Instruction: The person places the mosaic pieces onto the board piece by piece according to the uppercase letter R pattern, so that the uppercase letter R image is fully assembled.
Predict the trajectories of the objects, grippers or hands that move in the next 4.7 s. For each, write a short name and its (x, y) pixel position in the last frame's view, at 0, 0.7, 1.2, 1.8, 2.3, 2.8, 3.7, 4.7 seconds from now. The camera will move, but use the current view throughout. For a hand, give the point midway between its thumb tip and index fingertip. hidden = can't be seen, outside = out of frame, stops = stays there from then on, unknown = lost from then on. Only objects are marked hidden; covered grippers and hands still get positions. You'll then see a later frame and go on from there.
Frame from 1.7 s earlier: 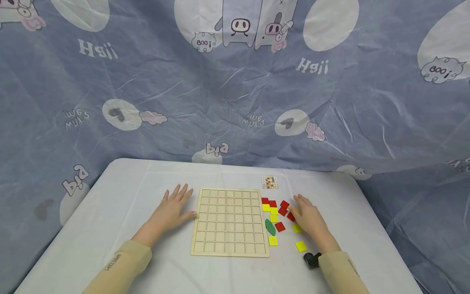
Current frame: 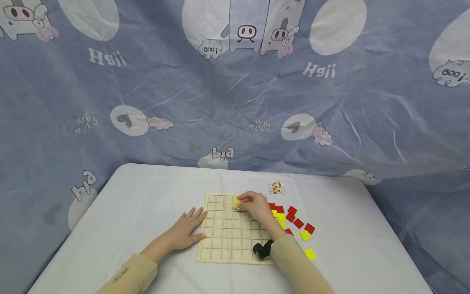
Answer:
yellow square tile: (237, 203) (228, 207) stops
red square tile: (292, 211) (292, 211) (292, 211) (292, 210) (293, 209) (265, 199) (237, 206) (237, 206)
right hand: (243, 203) (234, 207) (257, 198) (300, 211) (299, 213) (271, 199) (243, 205) (285, 211)

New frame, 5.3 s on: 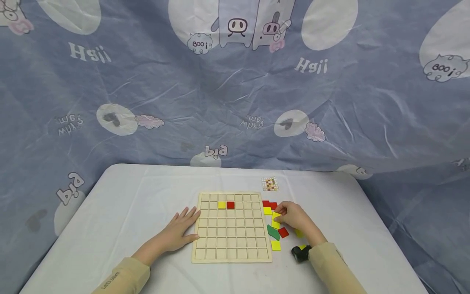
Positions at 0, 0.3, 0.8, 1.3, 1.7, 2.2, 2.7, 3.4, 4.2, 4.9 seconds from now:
yellow square tile: (276, 216) (277, 216) (252, 202) (239, 203) stops
green quarter-circle tile: (275, 234) (275, 234) (275, 234) (275, 234) (275, 234) (275, 234) (275, 234) (276, 232) (270, 213) (247, 205)
right hand: (281, 217) (281, 217) (258, 202) (245, 202) (244, 203) (251, 201) (279, 219) (279, 235) (275, 217) (252, 203)

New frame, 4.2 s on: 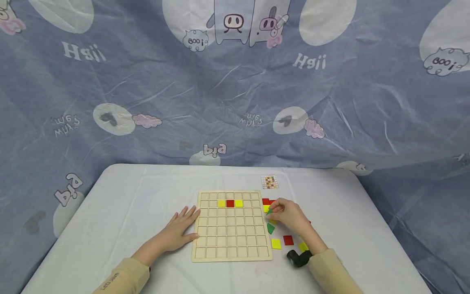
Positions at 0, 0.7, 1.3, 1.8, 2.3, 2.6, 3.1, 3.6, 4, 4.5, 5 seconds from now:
green quarter-circle tile: (269, 212) (247, 203) stops
red square tile: (272, 202) (272, 202) (272, 202) (272, 202) (274, 203) (277, 205) (265, 203) (250, 210) stops
right hand: (275, 215) (251, 202) (256, 198) (281, 200) (278, 204) (280, 206) (270, 203) (254, 209) (252, 211) (263, 211) (274, 229)

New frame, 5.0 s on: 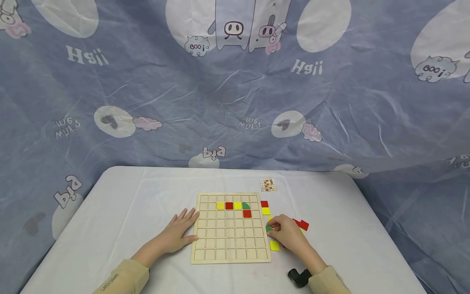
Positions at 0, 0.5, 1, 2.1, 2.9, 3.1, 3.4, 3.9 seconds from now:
green quarter-circle tile: (269, 229) (270, 230) (269, 228) (247, 222) stops
right hand: (273, 231) (273, 233) (273, 230) (253, 221) (272, 221) (275, 235) (278, 248) (278, 249)

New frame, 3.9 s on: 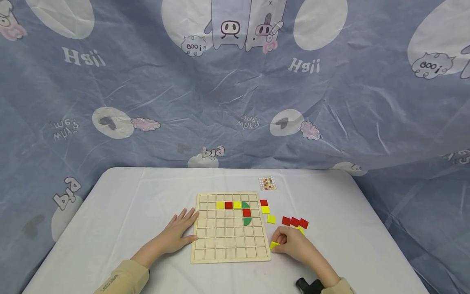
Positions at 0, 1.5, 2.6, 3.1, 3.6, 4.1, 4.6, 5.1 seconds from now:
yellow square tile: (275, 245) (239, 222) stops
red square tile: (286, 220) (286, 220) (286, 220) (286, 219) (256, 213) (230, 220) stops
right hand: (278, 247) (243, 221) (289, 221) (287, 221) (260, 216) (236, 220) (234, 221) (251, 209)

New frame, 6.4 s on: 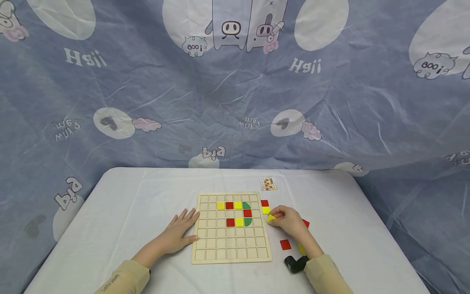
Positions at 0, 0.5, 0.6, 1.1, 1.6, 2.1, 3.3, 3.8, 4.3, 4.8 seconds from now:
yellow square tile: (271, 218) (241, 215) (234, 216) (222, 220) stops
red square tile: (264, 203) (264, 203) (264, 203) (264, 203) (264, 203) (264, 203) (266, 203) (269, 200) (240, 206) (226, 215)
right hand: (275, 219) (247, 214) (240, 215) (228, 219) (227, 222) (245, 212) (269, 206) (272, 201) (243, 204) (230, 213)

